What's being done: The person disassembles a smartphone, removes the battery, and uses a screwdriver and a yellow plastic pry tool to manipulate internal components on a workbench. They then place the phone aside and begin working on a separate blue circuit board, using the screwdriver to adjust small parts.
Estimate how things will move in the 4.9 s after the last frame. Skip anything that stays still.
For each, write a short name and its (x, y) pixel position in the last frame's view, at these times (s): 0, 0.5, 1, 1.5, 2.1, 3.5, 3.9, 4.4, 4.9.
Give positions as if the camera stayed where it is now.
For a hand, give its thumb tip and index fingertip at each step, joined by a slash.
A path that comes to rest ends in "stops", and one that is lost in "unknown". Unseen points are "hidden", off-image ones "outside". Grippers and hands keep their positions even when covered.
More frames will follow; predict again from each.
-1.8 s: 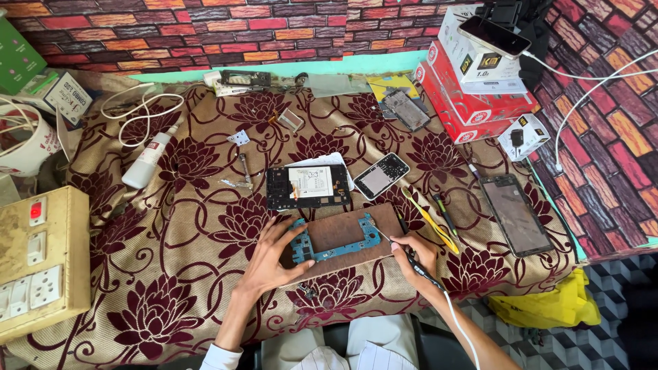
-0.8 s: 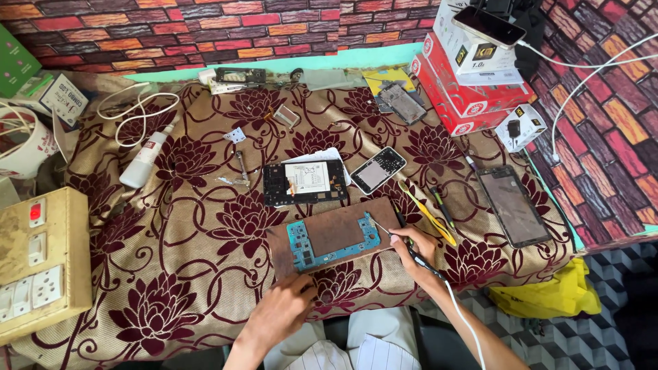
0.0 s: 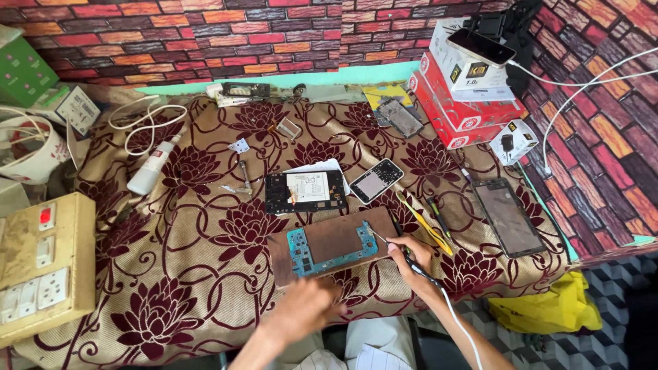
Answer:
black soldering iron with white cord: (411, 262) (414, 261) (413, 263) (413, 263) (412, 264) (395, 267) (399, 274) (394, 276) (388, 273)
small metal phone component: hidden hidden hidden (327, 234) hidden (320, 221) stops
left hand: (339, 310)/(326, 308) (334, 356)/(341, 344) (340, 276)/(347, 271) (324, 242)/(331, 228) (317, 257)/(334, 243) (316, 229)/(319, 214) (314, 229)/(319, 216) (314, 230)/(319, 216) (324, 218)/(321, 213)
right hand: (391, 246)/(389, 241) (392, 247)/(389, 241) (390, 247)/(388, 240) (390, 247)/(387, 240) (390, 248)/(388, 241) (391, 258)/(376, 241) (404, 267)/(379, 249) (408, 267)/(380, 247) (410, 250)/(408, 243)

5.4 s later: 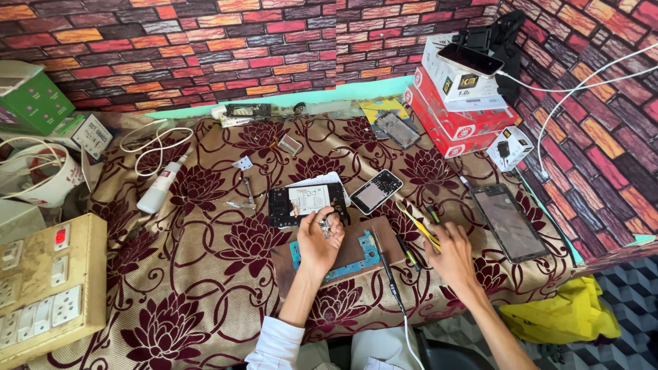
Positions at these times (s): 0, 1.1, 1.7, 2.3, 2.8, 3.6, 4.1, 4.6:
yellow toothbrush: (423, 228) (358, 238) (360, 236) (356, 247) (368, 229) (362, 252) (415, 233) (423, 230)
small metal phone component: (325, 226) (330, 226) (332, 237) (327, 229) (328, 235) (318, 240) hidden hidden
left hand: (316, 214)/(330, 211) (317, 212)/(341, 213) (316, 212)/(342, 213) (315, 214)/(338, 210) (324, 216)/(344, 211) (304, 212)/(340, 204) (342, 214)/(356, 227) (335, 250)/(354, 222)
right hand: (431, 240)/(434, 226) (383, 242)/(372, 240) (386, 244)/(376, 239) (386, 262)/(372, 249) (391, 240)/(383, 234) (382, 263)/(372, 260) (424, 259)/(414, 238) (406, 302)/(386, 284)

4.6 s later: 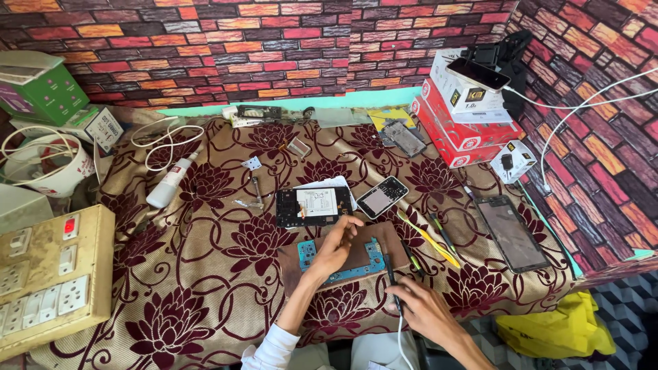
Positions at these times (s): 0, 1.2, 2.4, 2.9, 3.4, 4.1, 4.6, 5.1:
black soldering iron with white cord: (392, 280) (433, 267) (413, 267) (407, 266) (397, 265) (405, 272) (401, 276) (404, 277)
left hand: (342, 253)/(362, 226) (339, 253)/(331, 255) (337, 257)/(337, 249) stops
right hand: (410, 309)/(390, 290) (414, 259)/(422, 263) (393, 261)/(393, 261) (388, 267)/(388, 264) (388, 273)/(388, 267) (387, 271)/(389, 274) stops

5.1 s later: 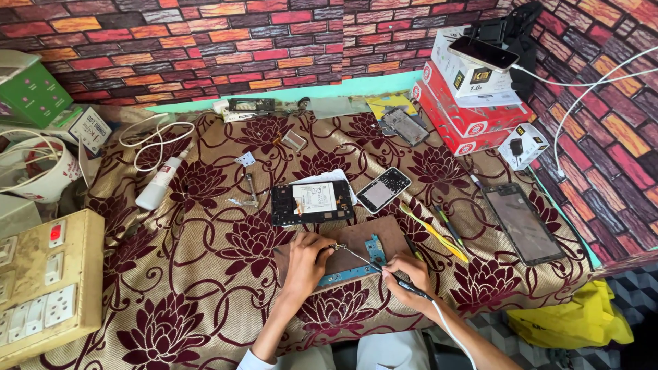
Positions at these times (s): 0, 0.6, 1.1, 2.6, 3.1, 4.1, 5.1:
black soldering iron with white cord: (403, 284) (403, 284) (400, 282) (399, 284) (399, 283) (395, 288) (386, 295)
right hand: (385, 272)/(389, 274) (384, 273)/(388, 274) (384, 273)/(389, 274) (383, 274)/(385, 275) (383, 273)/(385, 273) (378, 277)/(381, 275) (374, 282)/(375, 282)

